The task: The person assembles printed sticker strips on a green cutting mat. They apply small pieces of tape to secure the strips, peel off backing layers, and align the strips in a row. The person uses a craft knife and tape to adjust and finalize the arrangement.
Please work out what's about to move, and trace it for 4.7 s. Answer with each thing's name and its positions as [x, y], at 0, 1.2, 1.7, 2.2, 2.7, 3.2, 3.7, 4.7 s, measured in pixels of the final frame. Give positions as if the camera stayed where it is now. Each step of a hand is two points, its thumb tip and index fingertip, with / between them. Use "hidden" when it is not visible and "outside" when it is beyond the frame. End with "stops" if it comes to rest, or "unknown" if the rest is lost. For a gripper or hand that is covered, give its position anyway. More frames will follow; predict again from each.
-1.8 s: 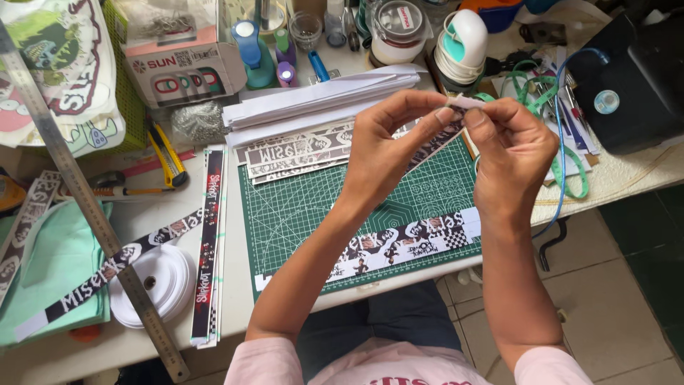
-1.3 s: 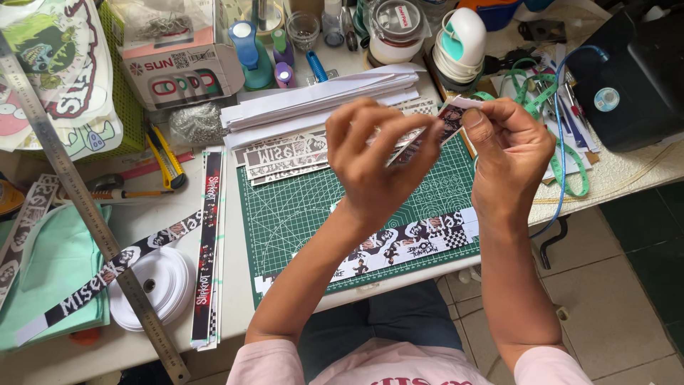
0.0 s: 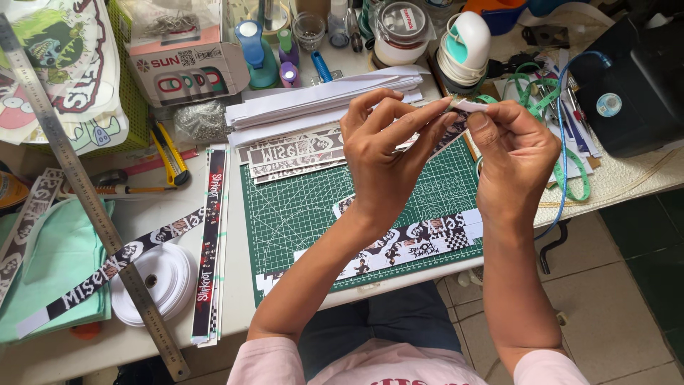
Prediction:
dark red and black skull-print strip with white backing: [438, 143] [435, 145] [435, 147] [432, 149] [414, 165] [441, 160] [443, 155] [324, 233]
left hand: [452, 120]/[446, 96] [453, 114]/[448, 106] [455, 114]/[449, 108] [453, 113]/[447, 104] [435, 131]/[444, 106] [423, 177]/[423, 169] [436, 170]/[433, 172] [276, 225]/[284, 223]
right hand: [474, 114]/[476, 111] [475, 122]/[479, 110] [480, 116]/[482, 113] [476, 113]/[479, 117] [489, 113]/[489, 116] [523, 99]/[522, 99] [551, 99]/[519, 108] [385, 246]/[382, 248]

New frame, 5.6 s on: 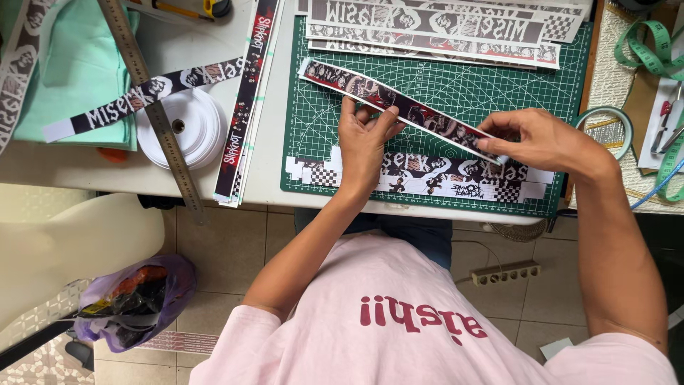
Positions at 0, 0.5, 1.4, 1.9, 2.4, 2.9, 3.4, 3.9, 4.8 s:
dark red and black skull-print strip with white backing: [404, 109] [398, 103] [401, 103] [401, 105] [401, 106] [399, 111] [379, 109] [386, 110] [412, 116]
left hand: [393, 107]/[378, 94] [393, 109]/[381, 95] [399, 111]/[387, 96] [401, 114]/[390, 101] [400, 113]/[386, 104] [380, 102]/[374, 96] [319, 85]/[333, 84] [309, 91]/[312, 80] [399, 110]/[405, 96]
right hand: [481, 144]/[480, 140] [413, 107]/[412, 97] [413, 103]/[412, 97] [413, 104]/[414, 99] [409, 103]/[411, 103] [407, 107]/[408, 109] [404, 114]/[406, 112] [407, 107]/[407, 92] [535, 143]/[537, 130]

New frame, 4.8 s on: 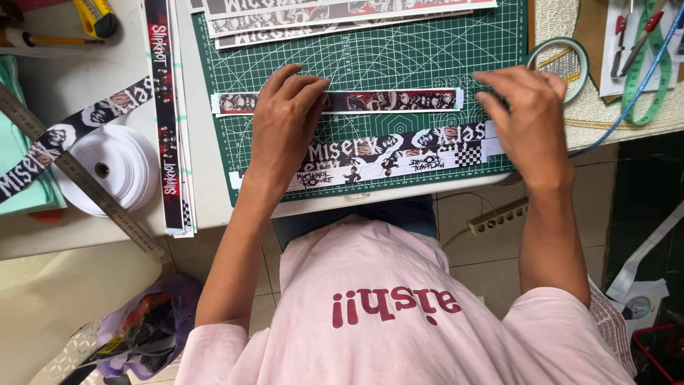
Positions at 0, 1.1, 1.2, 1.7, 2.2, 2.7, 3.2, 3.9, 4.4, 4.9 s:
dark red and black skull-print strip with white backing: [338, 102] [334, 103] [334, 105] [339, 106] [351, 93] [374, 89] [376, 92] [377, 94] [376, 96] [377, 101]
left hand: [322, 99]/[324, 83] [319, 111]/[320, 84] [320, 111]/[320, 82] [327, 110]/[325, 95] [347, 94]/[347, 86] [369, 90]/[369, 80] [371, 94]/[370, 84] [373, 97]/[371, 89] [374, 97]/[376, 88] [376, 104]/[379, 93]
right hand: [478, 96]/[478, 81] [371, 119]/[374, 88] [370, 119]/[372, 90] [377, 117]/[377, 99] [397, 96]/[403, 82] [391, 146]/[378, 121] [386, 141]/[371, 117] [389, 136]/[371, 116] [389, 128]/[374, 118] [382, 120]/[376, 123]

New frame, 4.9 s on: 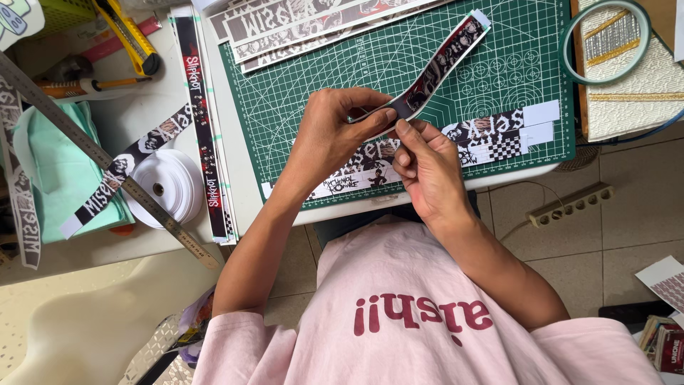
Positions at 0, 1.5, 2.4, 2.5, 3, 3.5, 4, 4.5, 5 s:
dark red and black skull-print strip with white backing: [398, 108] [395, 118] [398, 117] [398, 119] [387, 113] [383, 127] [404, 106] [432, 118] [434, 123]
left hand: [392, 113]/[397, 101] [387, 117]/[390, 113] [392, 112]/[393, 110] [392, 113]/[391, 111] [377, 108]/[380, 109] [368, 127]/[369, 124] [483, 105]/[499, 49] [489, 90]/[494, 76] [485, 82]/[490, 62]
right hand: [407, 125]/[401, 129] [397, 134]/[396, 138] [405, 132]/[407, 134] [406, 134]/[409, 137] [398, 142]/[387, 132] [478, 83]/[456, 77] [469, 90]/[443, 91] [485, 102]/[487, 98] [480, 99]/[480, 100]

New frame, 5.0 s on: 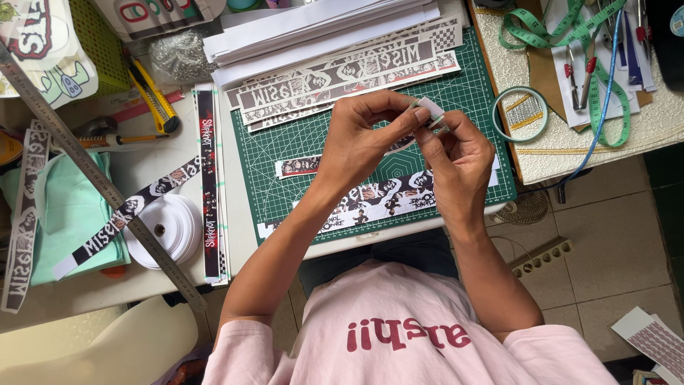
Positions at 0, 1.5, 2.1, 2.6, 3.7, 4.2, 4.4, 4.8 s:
dark red and black skull-print strip with white backing: [393, 147] [390, 146] [391, 146] [391, 154] [386, 140] [371, 137] [370, 142] [318, 166]
left hand: [421, 115]/[424, 106] [422, 120]/[424, 110] [423, 122]/[425, 110] [427, 129]/[428, 118] [409, 118]/[412, 111] [405, 125]/[401, 94] [415, 139]/[410, 124] [414, 132]/[410, 110]
right hand: [421, 129]/[422, 132] [440, 127]/[437, 118] [435, 129]/[433, 120] [440, 129]/[438, 127] [435, 131]/[437, 123] [436, 131]/[437, 127] [436, 129]/[437, 126] [432, 131]/[434, 123]

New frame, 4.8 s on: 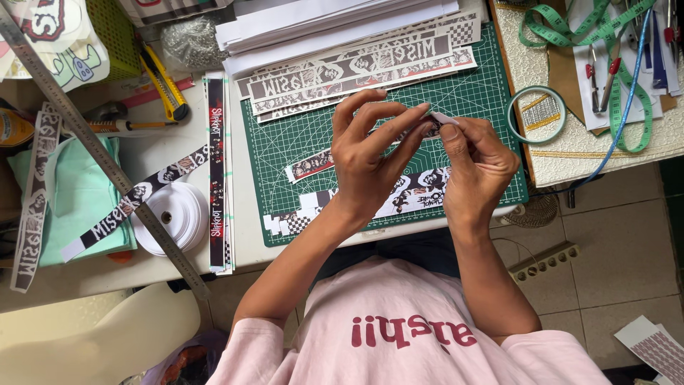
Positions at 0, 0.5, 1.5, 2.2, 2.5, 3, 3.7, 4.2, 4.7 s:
dark red and black skull-print strip with white backing: [324, 160] [323, 161] [381, 136] [412, 140] [371, 150] stops
left hand: [426, 129]/[424, 106] [426, 128]/[426, 107] [428, 131]/[428, 122] [434, 111]/[429, 92] [301, 115]/[298, 98] [247, 166]/[244, 156] [259, 134]/[263, 134] [262, 137]/[259, 138] [250, 126]/[240, 130]
right hand: [444, 129]/[446, 121] [442, 129]/[442, 121] [437, 134]/[438, 126] [453, 122]/[455, 120] [462, 136]/[464, 130] [413, 169]/[407, 159] [393, 206]/[415, 178] [390, 206]/[411, 182] [419, 202]/[433, 190]

